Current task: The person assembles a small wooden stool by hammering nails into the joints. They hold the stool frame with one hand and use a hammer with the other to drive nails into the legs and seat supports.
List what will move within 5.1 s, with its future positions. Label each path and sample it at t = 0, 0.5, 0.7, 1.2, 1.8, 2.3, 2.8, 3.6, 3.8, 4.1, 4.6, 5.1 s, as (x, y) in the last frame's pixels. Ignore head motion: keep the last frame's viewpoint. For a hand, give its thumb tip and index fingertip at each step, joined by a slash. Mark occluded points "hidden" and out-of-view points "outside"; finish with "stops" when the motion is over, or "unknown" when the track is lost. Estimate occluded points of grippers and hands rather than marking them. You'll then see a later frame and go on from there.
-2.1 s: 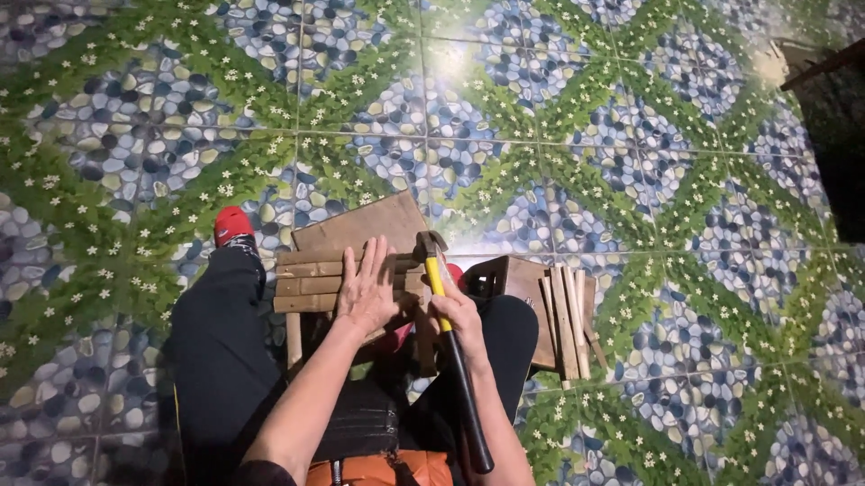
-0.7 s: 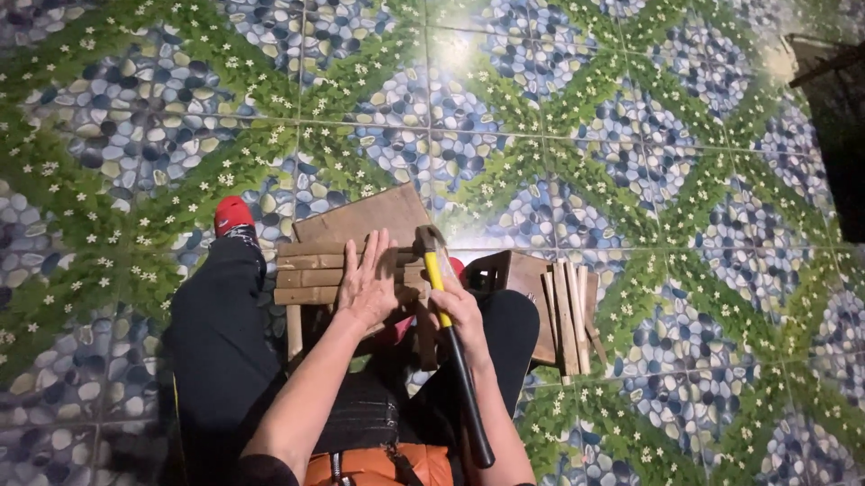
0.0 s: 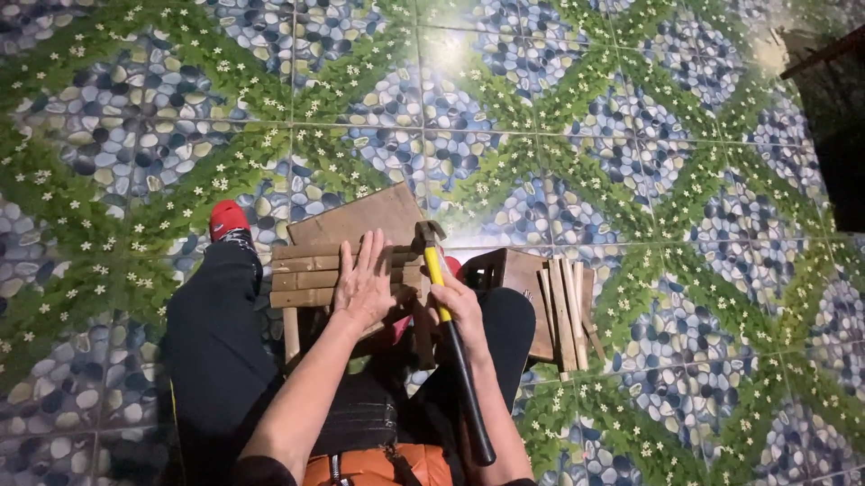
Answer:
claw hammer with yellow and black handle: (446, 320) (449, 308) (454, 308) (461, 301) (453, 306) (452, 306) (453, 306) (454, 306) (455, 306) (453, 308) (441, 313) (396, 327)
left hand: (398, 294)/(388, 243) (416, 292)/(390, 243) (410, 294)/(391, 243) (410, 292)/(391, 243) (415, 292)/(390, 244) (417, 294)/(391, 244) (418, 292)/(392, 243) (417, 293)/(391, 244) (415, 293)/(393, 242) (419, 293)/(392, 243) (410, 292)/(391, 245) (409, 335)/(379, 287)
right hand: (432, 290)/(424, 280) (430, 273)/(421, 269) (434, 275)/(428, 272) (441, 269)/(434, 265) (431, 275)/(425, 272) (430, 277)/(426, 275) (431, 279)/(424, 273) (434, 277)/(426, 273) (436, 273)/(426, 264) (432, 278)/(423, 268) (424, 282)/(421, 270) (394, 290)/(385, 271)

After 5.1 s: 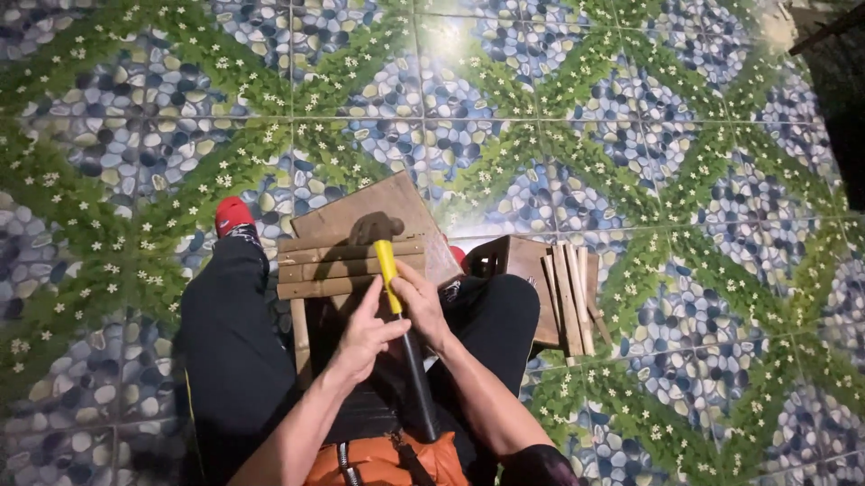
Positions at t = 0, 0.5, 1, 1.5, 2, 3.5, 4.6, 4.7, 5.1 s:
claw hammer with yellow and black handle: (397, 316) (331, 309) (352, 296) (356, 288) (364, 295) (363, 300) (467, 281) (463, 282) (457, 285)
left hand: (411, 324)/(380, 278) (349, 303)/(330, 261) (365, 296)/(369, 253) (369, 287)/(371, 240) (375, 294)/(381, 249) (374, 299)/(378, 255) (327, 287)/(279, 247) (313, 286)/(252, 258) (295, 251)/(273, 230)
right hand: (394, 279)/(386, 261) (396, 309)/(385, 281) (394, 308)/(384, 281) (393, 307)/(383, 281) (387, 311)/(381, 281) (391, 307)/(381, 284) (451, 269)/(456, 242) (446, 269)/(450, 246) (436, 278)/(440, 248)

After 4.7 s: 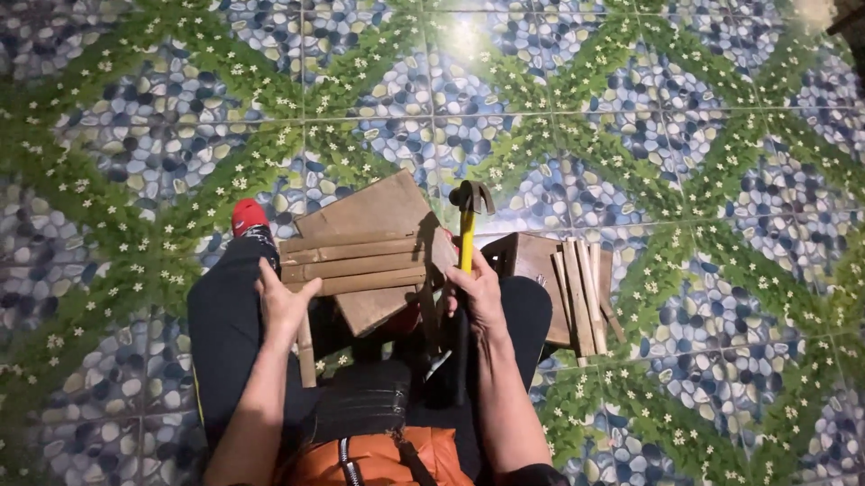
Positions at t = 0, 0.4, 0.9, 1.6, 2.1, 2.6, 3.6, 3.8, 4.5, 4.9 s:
claw hammer with yellow and black handle: (464, 281) (457, 285) (460, 291) (463, 299) (458, 304) (464, 305) (470, 314) (472, 334) (459, 347) (470, 350)
bamboo slat stool frame: (354, 265) (352, 251) (353, 243) (349, 242) (342, 240) (346, 243) (362, 238) stops
left hand: (319, 284)/(261, 257) (302, 250)/(282, 230) (303, 235)/(284, 211) (412, 284)/(401, 226) (409, 291)/(401, 250) (400, 341)/(387, 298) (341, 348)/(358, 312) (372, 334)/(375, 287) (381, 296)/(408, 256) (386, 277)/(408, 263)
right hand: (445, 269)/(451, 245) (435, 277)/(440, 247) (443, 287)/(442, 261) (448, 292)/(442, 269) (444, 300)/(437, 276) (449, 298)/(442, 275) (457, 307)/(453, 289) (456, 329)/(450, 312) (443, 342)/(435, 323) (451, 343)/(444, 313)

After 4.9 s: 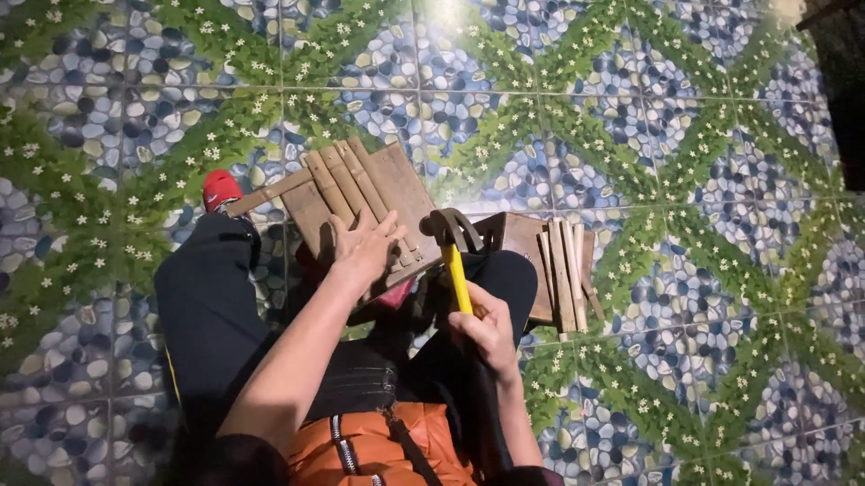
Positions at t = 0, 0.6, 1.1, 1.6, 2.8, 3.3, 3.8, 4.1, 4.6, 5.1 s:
claw hammer with yellow and black handle: (469, 323) (473, 321) (465, 325) (452, 325) (454, 327) (450, 328) (452, 327) (459, 328) (445, 329) (448, 328)
left hand: (380, 252)/(402, 237) (383, 243)/(403, 235) (401, 250)/(403, 232) (385, 247)/(403, 232) (387, 250)/(406, 234) (391, 249)/(408, 231) (401, 242)/(408, 221) (398, 240)/(406, 221) (386, 247)/(406, 231) (389, 256)/(405, 235)
right hand: (451, 316)/(443, 286) (453, 319)/(447, 286) (446, 318)/(439, 292) (439, 319)/(432, 296) (440, 321)/(435, 296) (433, 323)/(428, 302) (437, 323)/(431, 305) (440, 322)/(437, 294) (430, 324)/(420, 290) (430, 313)/(425, 293)

